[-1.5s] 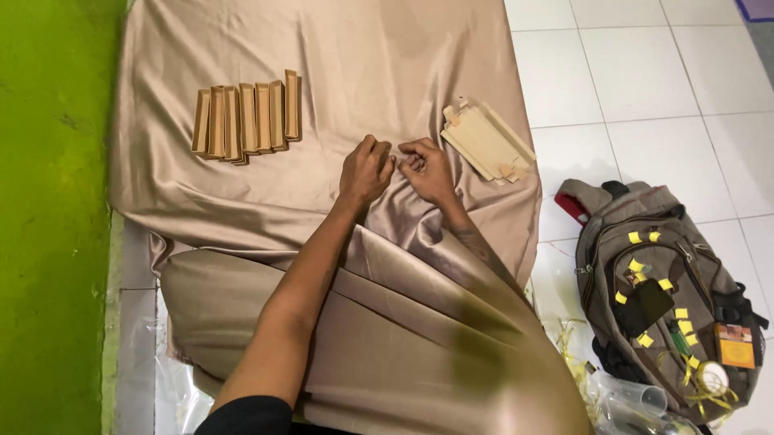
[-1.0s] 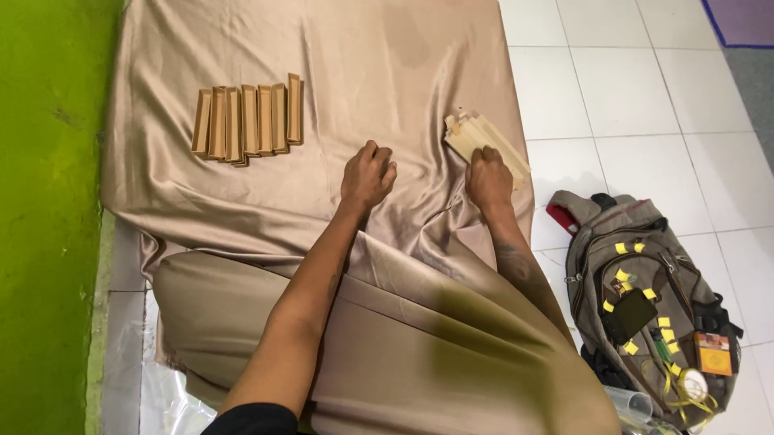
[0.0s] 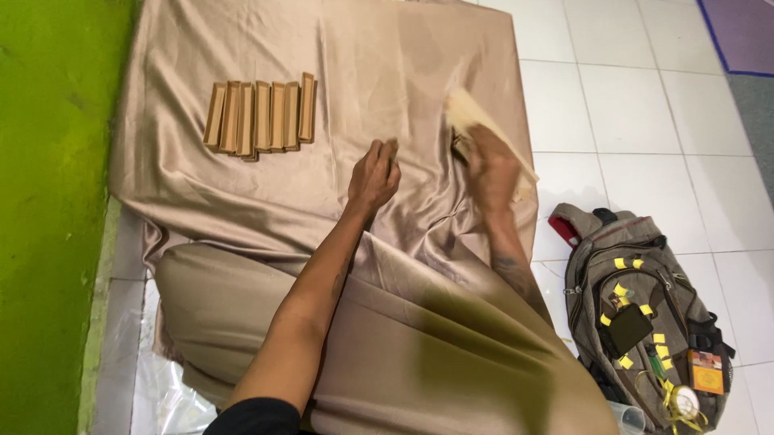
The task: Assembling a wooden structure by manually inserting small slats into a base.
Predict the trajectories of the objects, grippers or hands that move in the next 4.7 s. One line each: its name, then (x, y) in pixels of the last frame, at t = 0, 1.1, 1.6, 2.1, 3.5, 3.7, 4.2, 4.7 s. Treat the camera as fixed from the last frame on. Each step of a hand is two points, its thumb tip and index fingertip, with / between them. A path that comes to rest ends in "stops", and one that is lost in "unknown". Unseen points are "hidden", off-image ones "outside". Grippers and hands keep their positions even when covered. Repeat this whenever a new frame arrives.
tan cardboard box blank: (486, 133) (380, 162) (379, 164) (383, 163) stops
left hand: (393, 163)/(396, 146) (344, 166)/(346, 160) (337, 160)/(343, 154) (348, 162)/(356, 163) (360, 170)/(355, 163) (360, 169)/(358, 168) (365, 173)/(358, 165) (353, 167)/(361, 165)
right hand: (465, 141)/(467, 130) (431, 176)/(423, 171) (423, 175)/(424, 172) (424, 179)/(421, 170) (406, 174)/(413, 172) (409, 172)/(415, 167) (414, 184)/(398, 174) (414, 184)/(413, 175)

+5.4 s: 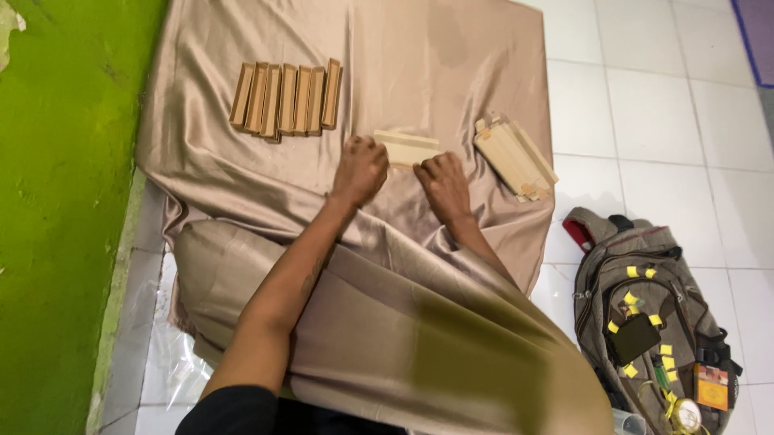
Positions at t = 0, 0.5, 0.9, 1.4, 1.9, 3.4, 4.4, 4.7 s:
tan cardboard box blank: (405, 150) (403, 149) (404, 151) (403, 151) (403, 152) (412, 172) (403, 165) (406, 167)
left hand: (385, 162)/(380, 164) (396, 186)/(397, 161) (399, 185)/(398, 164) (398, 187)/(390, 164) (390, 182)/(381, 164) (397, 171)/(414, 155) (388, 170)/(386, 172) (399, 184)/(395, 178)
right hand: (418, 176)/(413, 169) (408, 183)/(408, 163) (417, 185)/(422, 168) (416, 182)/(420, 164) (411, 184)/(425, 168) (423, 191)/(418, 175) (419, 176)/(421, 173) (414, 185)/(415, 179)

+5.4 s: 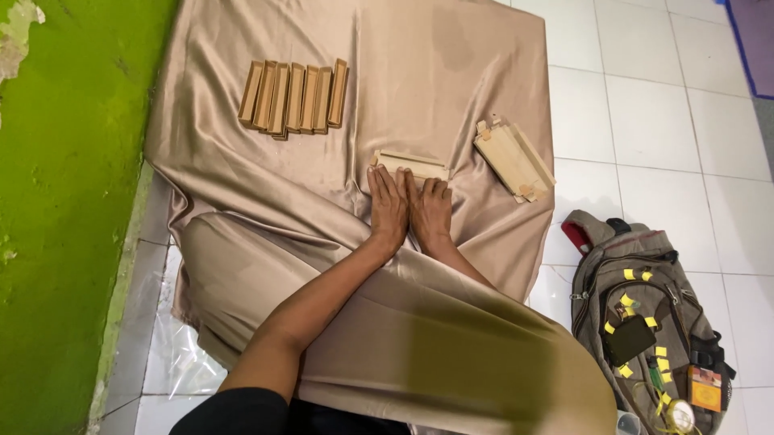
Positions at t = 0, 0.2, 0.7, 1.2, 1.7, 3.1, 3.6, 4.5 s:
left hand: (406, 195)/(398, 170) (406, 197)/(394, 174) (391, 177)/(389, 173) (392, 163)/(391, 161) (386, 155)/(385, 155) (397, 178)/(388, 160) (395, 177)/(387, 160) (403, 162)/(403, 160)
right hand: (416, 190)/(412, 172) (419, 189)/(426, 177) (423, 185)/(422, 177) (423, 173)/(423, 170) (422, 167)/(425, 167) (416, 184)/(401, 159) (416, 181)/(425, 166) (425, 187)/(420, 170)

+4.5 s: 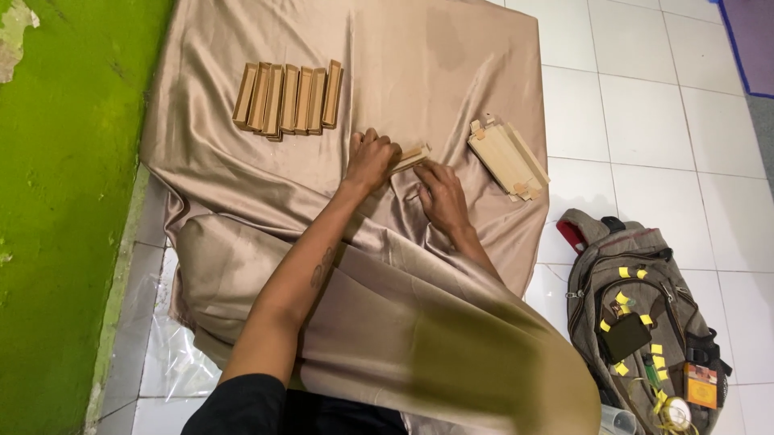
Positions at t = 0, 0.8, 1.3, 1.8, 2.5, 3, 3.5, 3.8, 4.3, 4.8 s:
tan cardboard box blank: (404, 161) (396, 167) (397, 167) (390, 165) (390, 168) (391, 168) (391, 167) (398, 172) (400, 155) (401, 151)
left hand: (396, 161)/(396, 159) (383, 175)/(381, 174) (385, 166)/(384, 168) (389, 190)/(387, 166) (390, 193)/(388, 166) (401, 192)/(385, 168) (368, 169)/(367, 162) (380, 178)/(370, 175) (393, 180)/(388, 181) (397, 171)/(398, 168)
right hand: (418, 186)/(413, 169) (406, 179)/(403, 173) (407, 168)/(406, 171) (399, 184)/(399, 167) (403, 191)/(400, 170) (412, 189)/(420, 175) (413, 180)/(406, 174) (417, 171)/(415, 166) (402, 174)/(408, 160) (408, 171)/(400, 162)

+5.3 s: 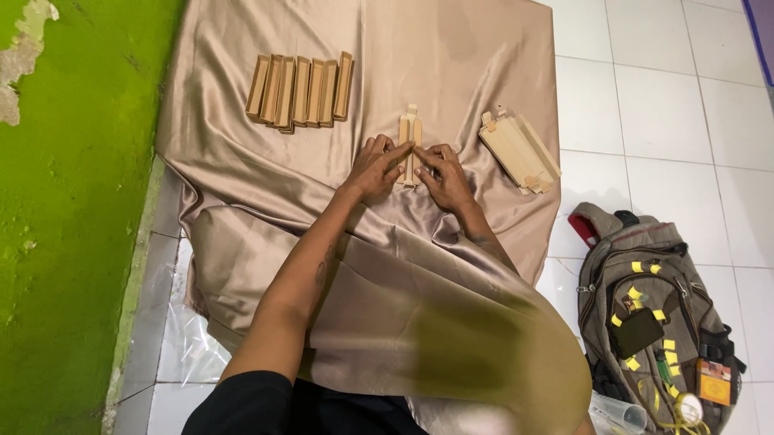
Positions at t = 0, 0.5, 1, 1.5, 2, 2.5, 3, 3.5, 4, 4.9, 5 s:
left hand: (402, 170)/(412, 146) (407, 168)/(404, 159) (406, 177)/(395, 156) (405, 188)/(400, 134) (409, 182)/(401, 133) (393, 186)/(410, 150) (402, 176)/(408, 157) (400, 173)/(411, 158) (407, 172)/(402, 158) (402, 171)/(405, 159) (400, 164)/(402, 143)
right hand: (416, 172)/(414, 150) (414, 170)/(413, 164) (413, 173)/(418, 163) (411, 172)/(413, 152) (409, 159)/(409, 153) (419, 188)/(411, 162) (418, 176)/(415, 164) (414, 172)/(416, 170) (411, 166)/(418, 159) (412, 171)/(413, 162) (414, 173)/(415, 160)

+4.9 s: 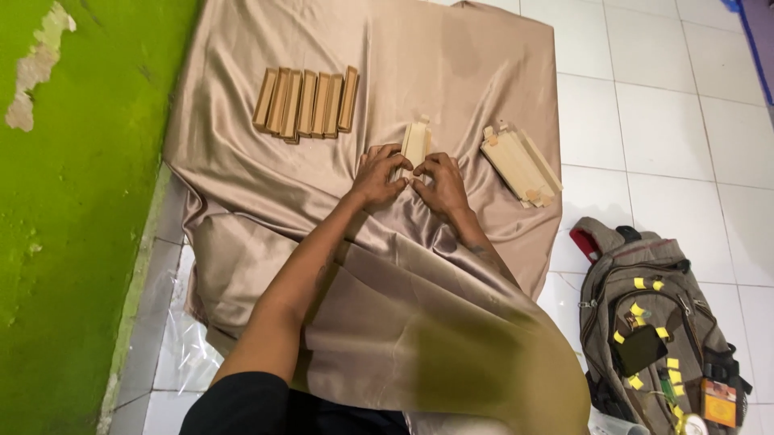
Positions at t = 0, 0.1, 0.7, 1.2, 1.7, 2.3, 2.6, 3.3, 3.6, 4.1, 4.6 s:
tan cardboard box blank: (415, 149) (421, 151) (409, 157) (412, 145) (399, 148) (398, 145) (399, 146) (402, 144) (401, 146) (408, 147) (407, 148)
left hand: (405, 183)/(408, 172) (403, 176)/(405, 156) (396, 174)/(402, 163) (396, 168)/(407, 161) (406, 189)/(402, 165) (414, 177)/(399, 150) (412, 185)/(401, 149) (393, 176)/(399, 158) (397, 176)/(397, 157) (387, 168)/(395, 158) (397, 171)/(392, 165)
right hand: (415, 184)/(416, 174) (417, 185)/(419, 172) (400, 177)/(396, 165) (417, 177)/(419, 180) (420, 198)/(423, 161) (528, 184)/(562, 169) (537, 189)/(580, 176) (455, 186)/(455, 145) (419, 176)/(418, 158) (405, 191)/(405, 170) (408, 170)/(407, 161)

